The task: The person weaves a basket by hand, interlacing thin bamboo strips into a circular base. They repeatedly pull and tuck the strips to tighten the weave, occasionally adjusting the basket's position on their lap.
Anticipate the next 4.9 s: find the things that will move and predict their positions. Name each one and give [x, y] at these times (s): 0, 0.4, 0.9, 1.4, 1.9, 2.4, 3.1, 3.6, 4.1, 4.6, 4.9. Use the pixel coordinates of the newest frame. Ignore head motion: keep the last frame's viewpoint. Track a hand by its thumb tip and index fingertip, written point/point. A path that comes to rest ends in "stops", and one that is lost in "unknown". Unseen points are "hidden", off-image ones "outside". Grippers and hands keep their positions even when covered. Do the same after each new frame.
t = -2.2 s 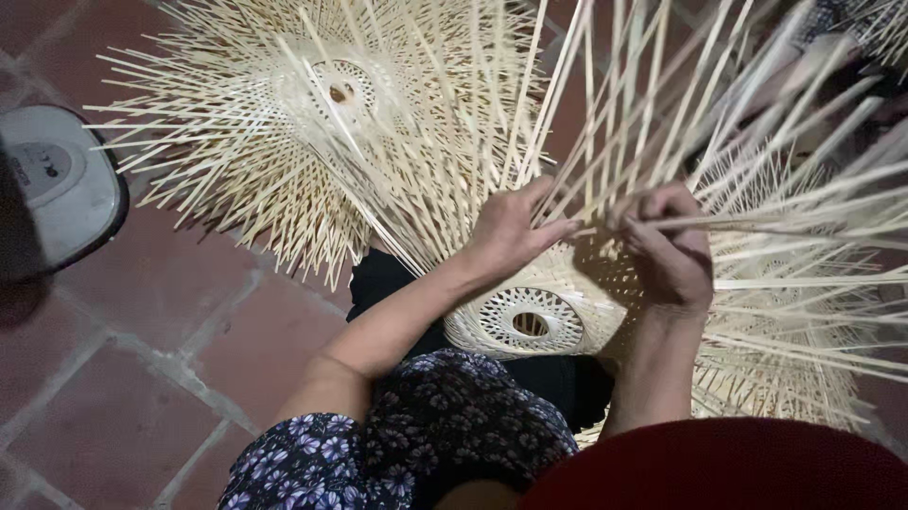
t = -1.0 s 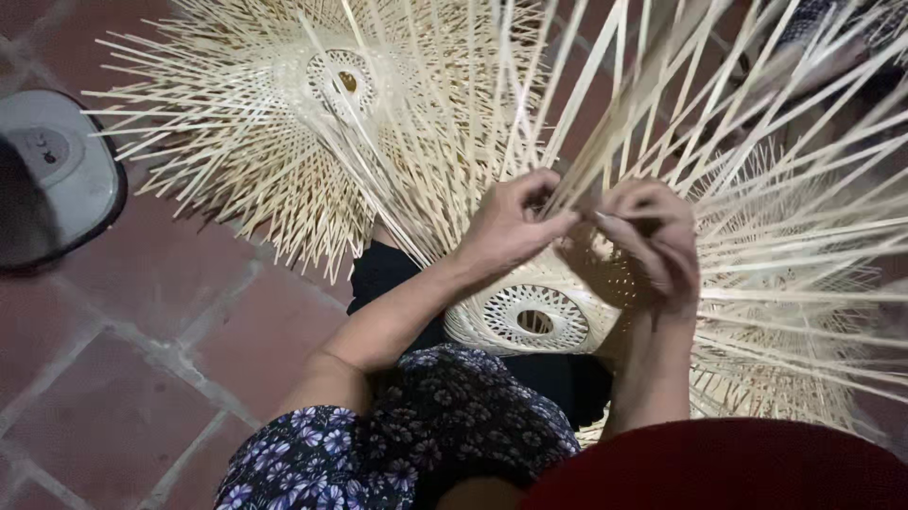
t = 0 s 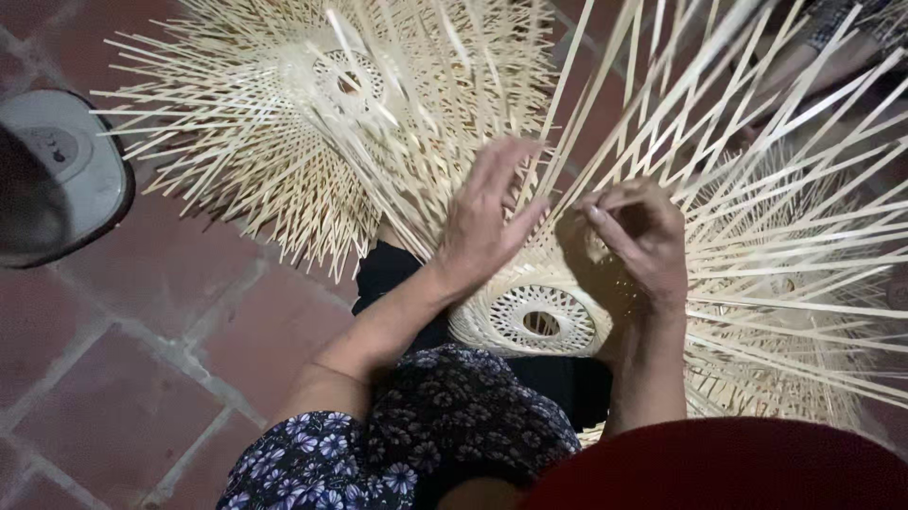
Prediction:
left hand: [548, 207]/[536, 154] [565, 215]/[557, 186] [561, 235]/[560, 224] [569, 217]/[567, 188] [549, 224]/[544, 209] [539, 224]/[539, 210] [551, 211]/[546, 197] [561, 218]/[560, 203] [573, 222]/[570, 213] [579, 214]/[576, 212] [584, 208]/[588, 185]
right hand: [596, 216]/[603, 204] [591, 214]/[597, 205] [568, 210]/[579, 196] [618, 240]/[627, 229] [567, 205]/[573, 199] [533, 225]/[538, 193] [565, 198]/[573, 181] [568, 199]/[576, 186] [580, 217]/[585, 194] [586, 205]/[591, 202] [614, 211]/[627, 202]

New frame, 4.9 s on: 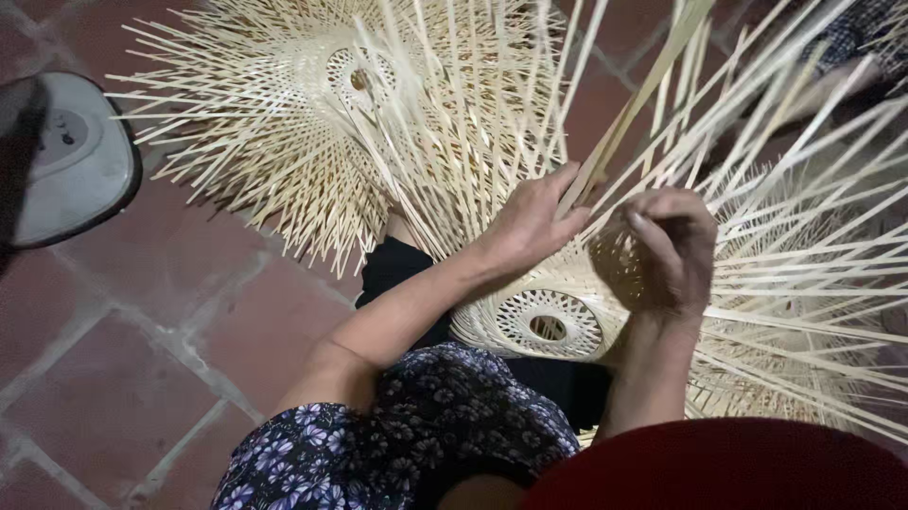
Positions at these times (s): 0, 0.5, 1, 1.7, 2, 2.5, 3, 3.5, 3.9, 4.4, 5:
partly woven bamboo basket: [576, 269] [575, 270] [584, 275] [584, 280] [580, 280] [586, 280] [591, 272] [592, 276] [594, 275] [603, 276] [583, 281]
left hand: [598, 215]/[603, 193] [594, 209]/[590, 196] [595, 218]/[602, 217] [599, 227]/[611, 232] [613, 232]/[621, 198] [617, 229]/[635, 203] [618, 221]/[642, 180] [596, 226]/[626, 202] [591, 203]/[577, 189] [606, 228]/[606, 218] [563, 221]/[557, 211]
right hand: [628, 219]/[641, 212] [614, 224]/[620, 213] [608, 218]/[614, 206] [607, 228]/[625, 199] [648, 253]/[657, 249] [672, 249]/[690, 245] [676, 220]/[689, 222] [636, 198]/[645, 196] [613, 217]/[612, 215] [600, 189]/[608, 178] [607, 217]/[609, 211]

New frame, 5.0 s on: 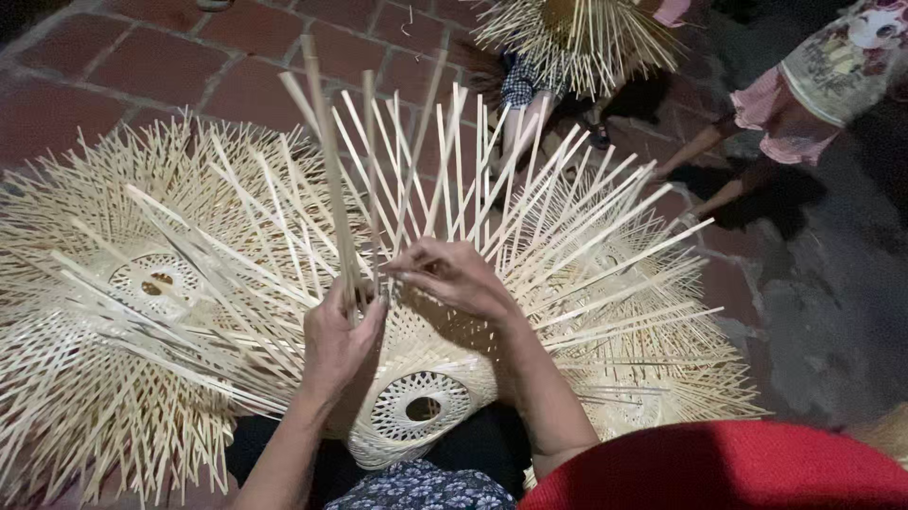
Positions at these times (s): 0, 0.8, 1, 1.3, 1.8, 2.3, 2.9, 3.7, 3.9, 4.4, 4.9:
partly woven bamboo basket: [420, 340] [421, 341] [415, 342] [416, 322] [446, 195] [421, 339] [439, 335] [431, 346] [415, 337] [426, 352] [432, 348]
left hand: [379, 300]/[370, 294] [386, 303]/[371, 291] [385, 314]/[373, 292] [353, 330]/[330, 308] [353, 222]/[345, 208] [401, 295]/[394, 299] [422, 311]/[413, 304] [436, 313]/[429, 305] [458, 324]/[443, 306] [463, 336]/[452, 310] [447, 313]/[438, 295]
right hand: [401, 283]/[400, 277] [391, 286]/[387, 272] [376, 278]/[382, 267] [398, 255]/[408, 252] [535, 110]/[537, 122] [481, 274]/[480, 281] [492, 285]/[496, 278] [462, 280]/[466, 270] [475, 272]/[478, 252] [479, 277]/[487, 270] [503, 297]/[514, 292]

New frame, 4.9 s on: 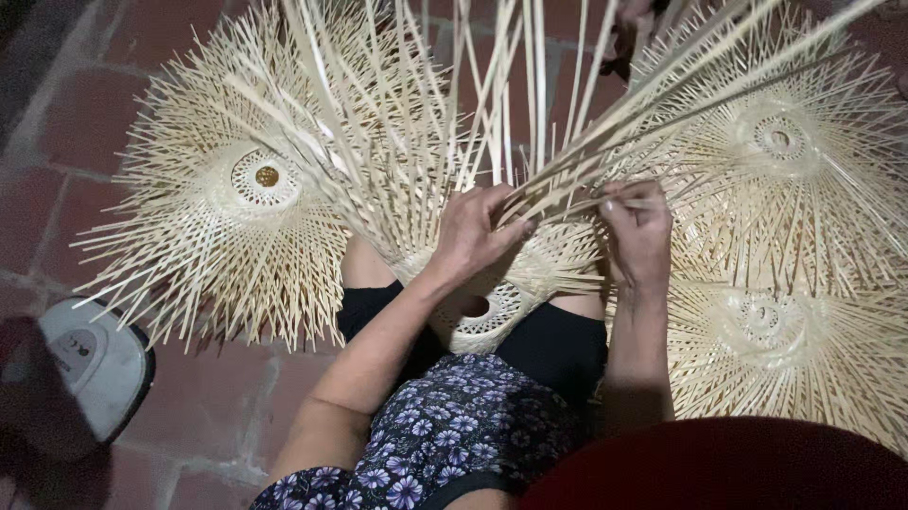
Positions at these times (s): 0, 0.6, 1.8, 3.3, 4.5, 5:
partly woven bamboo basket: [514, 262] [514, 271] [482, 260] [482, 262] [503, 250] [510, 254]
left hand: [532, 224]/[523, 204] [536, 242]/[526, 237] [532, 254]/[525, 234] [533, 251]/[532, 236] [496, 211]/[466, 160] [519, 236]/[498, 216]
right hand: [602, 207]/[617, 201] [577, 177]/[583, 167] [541, 214]/[544, 208] [515, 203]/[517, 193] [536, 165]/[528, 173] [539, 178]/[535, 169]

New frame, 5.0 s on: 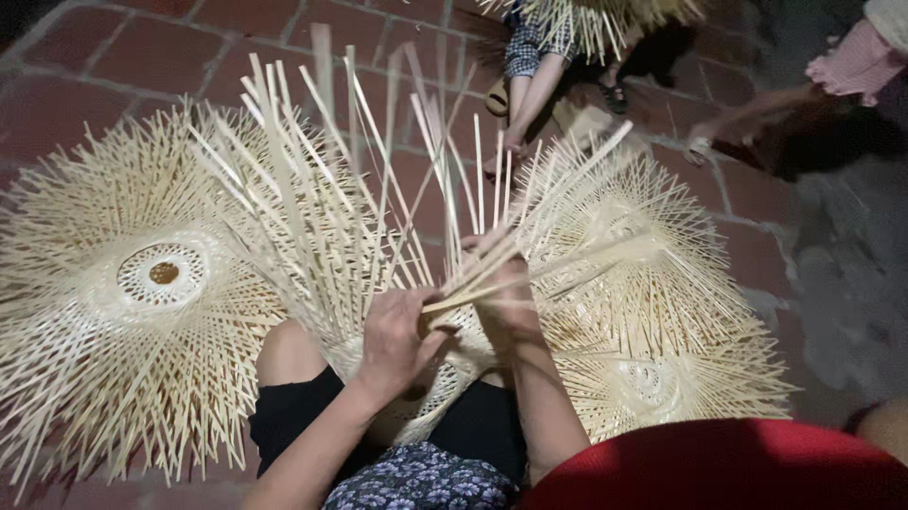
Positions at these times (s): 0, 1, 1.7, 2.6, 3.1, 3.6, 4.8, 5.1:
partly woven bamboo basket: [447, 333] [431, 343] [426, 335] [429, 338] [422, 333] [423, 327] [427, 340] [433, 335]
left hand: [455, 315]/[436, 298] [450, 312]/[451, 308] [435, 308]/[443, 288] [436, 304]/[437, 304] [438, 313]/[438, 292] [398, 296]/[384, 286] [432, 301]/[423, 293] [423, 316]/[427, 304]
right hand: [468, 262]/[463, 253] [450, 294]/[452, 269] [466, 257]/[478, 232] [477, 289]/[477, 277] [458, 260]/[474, 232] [463, 260]/[454, 267] [490, 315]/[473, 304] [456, 256]/[465, 237]

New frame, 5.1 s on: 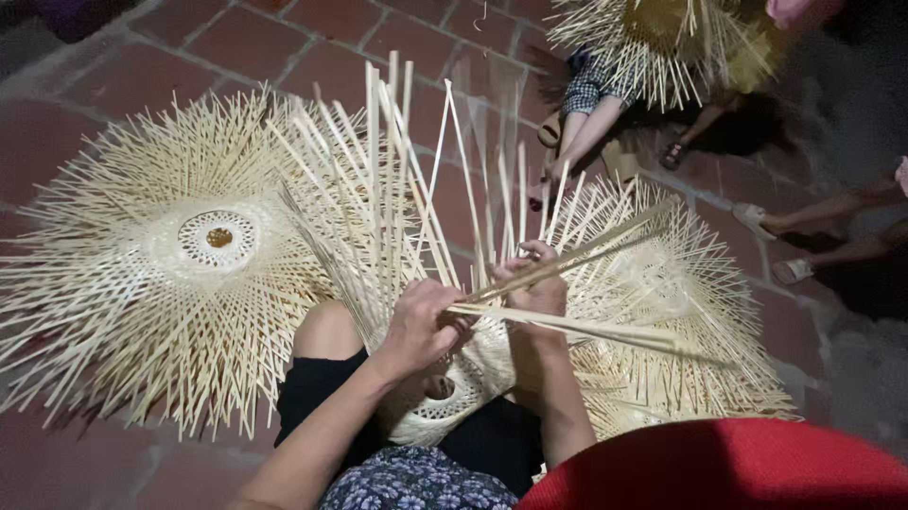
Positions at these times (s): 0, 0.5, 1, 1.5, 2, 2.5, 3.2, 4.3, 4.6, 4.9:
left hand: [461, 319]/[466, 309] [472, 313]/[469, 307] [472, 325]/[471, 311] [468, 294]/[466, 278] [440, 293]/[398, 246] [453, 310]/[449, 284] [447, 311]/[459, 308] [460, 310]/[458, 296] [462, 312]/[462, 304] [462, 323]/[462, 312]
right hand: [500, 270]/[511, 254] [476, 300]/[475, 279] [455, 297]/[460, 281] [534, 318]/[517, 308] [499, 277]/[494, 269] [501, 282]/[497, 271] [497, 306]/[493, 295] [481, 279]/[485, 260] [487, 269]/[494, 252] [470, 268]/[479, 255]

